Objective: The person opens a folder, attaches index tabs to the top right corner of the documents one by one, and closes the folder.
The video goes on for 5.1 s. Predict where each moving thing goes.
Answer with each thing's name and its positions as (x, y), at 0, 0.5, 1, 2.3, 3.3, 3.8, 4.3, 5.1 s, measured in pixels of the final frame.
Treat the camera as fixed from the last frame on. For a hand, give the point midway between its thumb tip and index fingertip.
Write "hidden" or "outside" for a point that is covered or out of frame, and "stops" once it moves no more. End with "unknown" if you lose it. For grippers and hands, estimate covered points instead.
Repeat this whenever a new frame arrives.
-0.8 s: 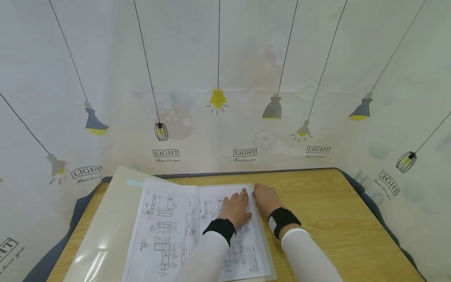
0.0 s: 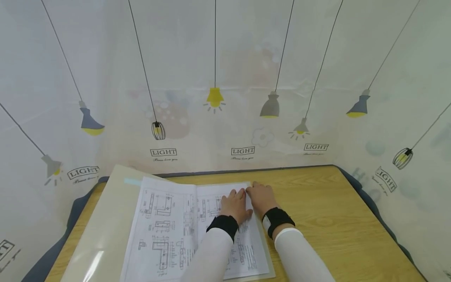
left hand: (248, 198) (248, 198) (244, 199) (198, 226) (198, 229) (198, 229) (198, 229) (228, 261)
right hand: (248, 190) (260, 193) (260, 193) (259, 192) (258, 192) (259, 218) stops

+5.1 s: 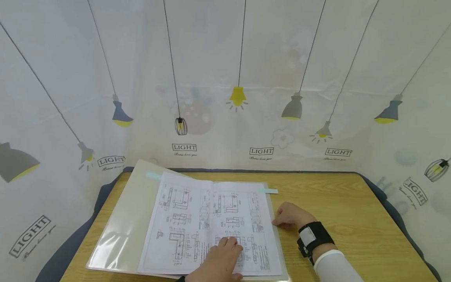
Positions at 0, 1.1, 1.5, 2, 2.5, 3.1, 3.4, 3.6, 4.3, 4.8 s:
technical drawing page: (243, 226) (241, 219) (220, 216) (186, 220) (185, 225) (185, 227) (185, 228) (185, 228) (183, 223) (183, 223)
light blue index tab: (270, 190) (271, 185) (236, 180) (161, 169) (157, 178) stops
left hand: (242, 259) (237, 245) (211, 229) (165, 232) (161, 243) (163, 250) (164, 252) (164, 253) (187, 235) (234, 223)

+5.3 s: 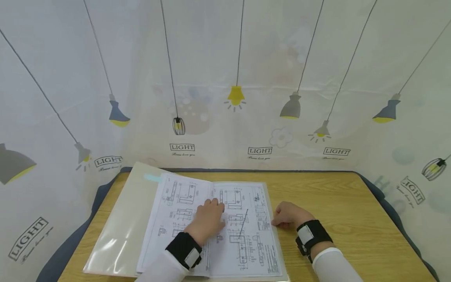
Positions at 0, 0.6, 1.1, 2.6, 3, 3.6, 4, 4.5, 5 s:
left hand: (225, 213) (215, 219) (215, 218) (215, 219) (215, 218) (228, 232) (235, 250) stops

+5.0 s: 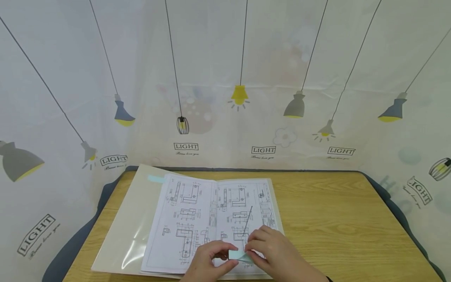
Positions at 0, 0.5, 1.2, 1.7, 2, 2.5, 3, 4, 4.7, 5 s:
light blue index tab: (240, 255) (240, 253) (245, 236) (258, 228) (259, 227) (258, 225) (258, 224) (264, 224) (266, 225) (265, 213)
pad of light blue sticky tabs: (243, 258) (243, 257) (244, 257) (240, 279) (234, 281) hidden hidden hidden hidden hidden
left hand: (238, 249) (238, 248) (238, 250) (239, 271) (238, 277) unknown
right hand: (245, 248) (245, 244) (252, 228) (260, 223) (262, 223) (259, 224) (261, 221) (263, 219) (263, 221) (265, 208)

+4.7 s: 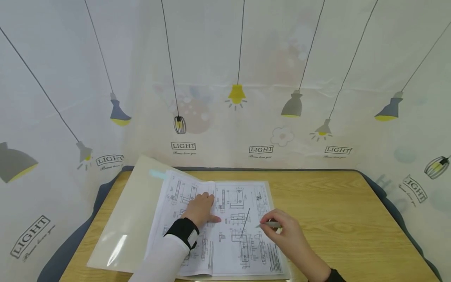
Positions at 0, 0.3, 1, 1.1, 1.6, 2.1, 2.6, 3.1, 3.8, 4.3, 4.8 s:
light blue index tab: (263, 225) (263, 212) (265, 188) (265, 190) (264, 193) (264, 194) (265, 194) (267, 194) stops
left hand: (218, 206) (218, 207) (218, 207) (218, 207) (219, 207) (219, 207) (218, 207) (218, 207) (219, 208) (242, 203) (265, 200)
right hand: (260, 220) (263, 207) (266, 184) (266, 186) (266, 188) (265, 190) (267, 189) (270, 193) stops

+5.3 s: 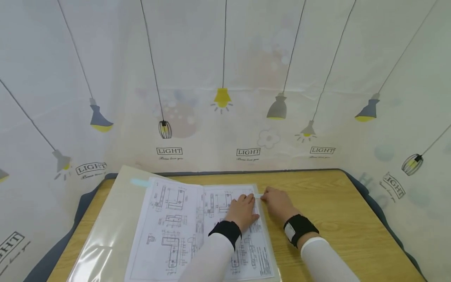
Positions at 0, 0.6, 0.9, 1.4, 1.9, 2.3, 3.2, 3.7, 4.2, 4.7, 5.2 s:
left hand: (256, 203) (256, 203) (255, 204) (253, 204) (232, 207) (204, 213) (199, 227) (199, 226) (199, 226) (199, 227) (193, 225)
right hand: (262, 195) (259, 196) (269, 198) (270, 199) (271, 196) (271, 197) (270, 196) (269, 195) (268, 220) stops

